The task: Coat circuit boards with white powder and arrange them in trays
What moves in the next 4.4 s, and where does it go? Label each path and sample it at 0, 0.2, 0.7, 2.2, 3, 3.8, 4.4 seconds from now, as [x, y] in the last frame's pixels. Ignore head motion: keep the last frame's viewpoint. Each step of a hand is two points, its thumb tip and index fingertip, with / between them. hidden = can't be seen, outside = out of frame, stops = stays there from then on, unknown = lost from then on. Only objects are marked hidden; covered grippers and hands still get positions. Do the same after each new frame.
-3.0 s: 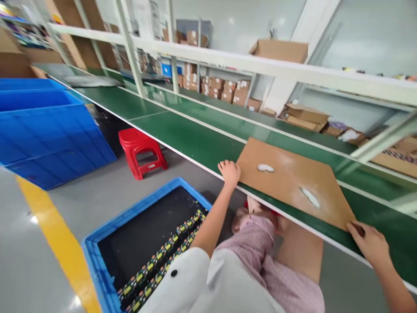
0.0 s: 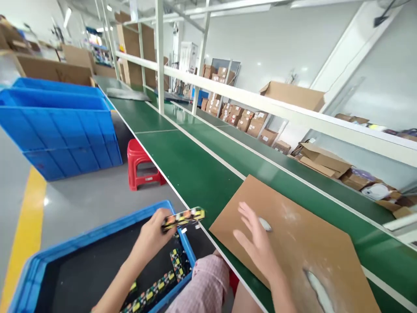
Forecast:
green circuit board strip with yellow components: [183, 218] [215, 193] [231, 180] [234, 182] [232, 181] stops
left hand: [172, 227]/[172, 219] [201, 191]/[207, 181] [229, 190]/[228, 177] [228, 180]/[228, 181] [228, 179]/[228, 179] [226, 178]/[227, 178] [224, 175]/[226, 178]
right hand: [232, 219]/[238, 196] [226, 186]/[223, 177] [235, 177]/[237, 182] [240, 181]/[241, 184] [238, 180]/[241, 181] [241, 175]/[242, 181] [243, 172]/[235, 178]

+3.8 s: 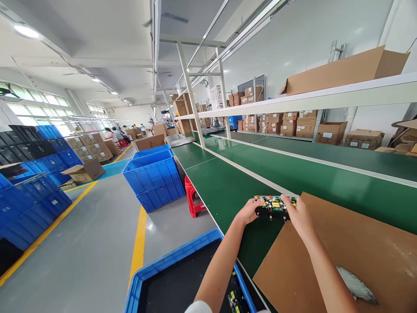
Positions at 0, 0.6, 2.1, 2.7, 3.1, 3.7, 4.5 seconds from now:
right hand: [282, 195]/[288, 203] [284, 191]/[278, 199] [274, 202]/[276, 203] [274, 201]/[277, 203] [273, 201]/[277, 203] [272, 200]/[276, 206] [273, 202]/[279, 206]

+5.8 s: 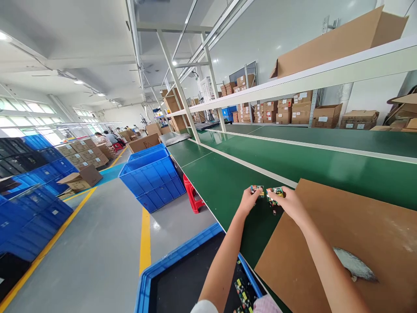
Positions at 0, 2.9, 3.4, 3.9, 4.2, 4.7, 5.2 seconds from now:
green circuit board strip with yellow components: [267, 192] [262, 201] [262, 201] [262, 201] [262, 201] hidden hidden
green circuit board strip with yellow components: hidden hidden hidden hidden [206, 230] [259, 201] [272, 189]

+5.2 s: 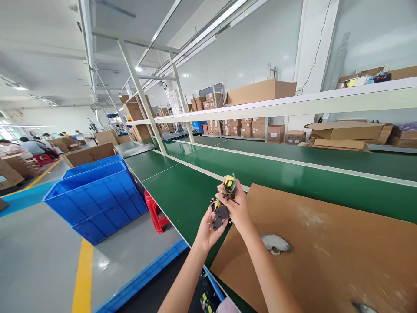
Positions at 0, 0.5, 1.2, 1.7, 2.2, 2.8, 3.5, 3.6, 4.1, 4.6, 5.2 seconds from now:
green circuit board strip with yellow components: [223, 197] [223, 196] [229, 203] [228, 202] [228, 201] [224, 200] [224, 203] [221, 202] stops
left hand: [213, 207]/[218, 209] [215, 201]/[216, 198] [222, 207]/[222, 202] [220, 205]/[220, 201] [221, 205]/[218, 203] [217, 203]/[215, 203] [216, 204]/[219, 202] [213, 202]/[216, 201] [213, 202]/[215, 199] [220, 206]/[220, 202] [220, 205]/[220, 201]
right hand: [217, 194]/[223, 181] [235, 203]/[227, 190] [239, 200]/[244, 200] [237, 200]/[242, 201] [238, 202]/[243, 201] [234, 201]/[237, 200] [233, 199]/[233, 200] [230, 199]/[231, 199] [230, 197]/[231, 197] [223, 205]/[225, 204] [224, 204]/[228, 206]

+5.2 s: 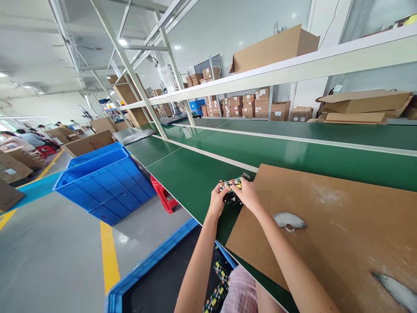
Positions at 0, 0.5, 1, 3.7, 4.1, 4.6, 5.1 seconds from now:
green circuit board strip with yellow components: [230, 185] [231, 186] [231, 188] [237, 191] stops
green circuit board strip with yellow components: hidden hidden hidden [179, 287] [180, 292] [200, 236] [191, 243]
left hand: [229, 186]/[229, 183] [227, 186]/[230, 183] [225, 187]/[220, 186] [178, 279]/[176, 280] [182, 270]/[180, 269] [172, 240]/[188, 228] [180, 252]/[183, 240]
right hand: [233, 185]/[237, 187] [232, 183]/[236, 188] [241, 184]/[243, 185] unknown

